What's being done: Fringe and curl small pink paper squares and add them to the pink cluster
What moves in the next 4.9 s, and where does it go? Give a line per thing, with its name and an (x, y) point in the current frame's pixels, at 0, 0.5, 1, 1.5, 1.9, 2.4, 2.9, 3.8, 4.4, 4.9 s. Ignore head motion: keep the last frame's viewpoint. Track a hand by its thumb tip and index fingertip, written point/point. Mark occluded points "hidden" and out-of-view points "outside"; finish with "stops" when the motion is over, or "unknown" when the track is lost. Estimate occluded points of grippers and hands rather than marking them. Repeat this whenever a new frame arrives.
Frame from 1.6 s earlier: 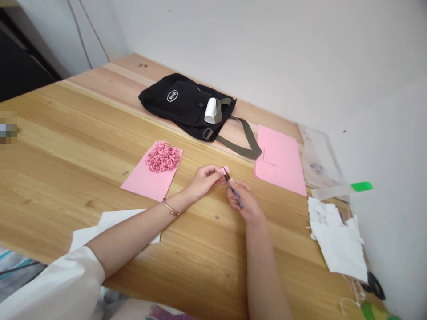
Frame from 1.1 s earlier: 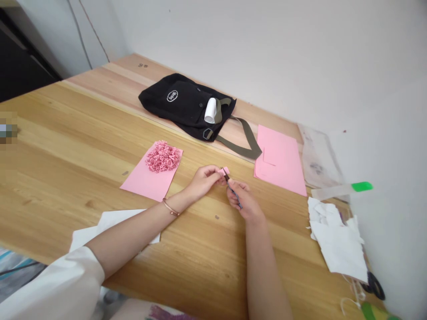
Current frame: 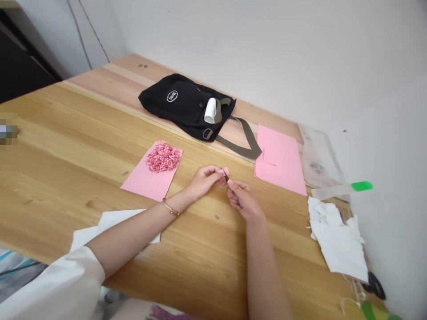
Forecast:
small pink paper square: (225, 172) (222, 171) (219, 164) (217, 161) (219, 166) (222, 165) (225, 169) stops
left hand: (227, 173)/(223, 181) (225, 172)/(224, 178) (222, 165)/(220, 175) (219, 161)/(219, 174) (218, 167)/(217, 176) (221, 167)/(221, 175) (222, 172)/(221, 181) stops
right hand: (228, 181)/(224, 188) (227, 182)/(228, 191) (224, 178)/(224, 187) (235, 177)/(225, 184) (237, 176)/(228, 184) (232, 177)/(227, 186) (228, 178)/(225, 187) stops

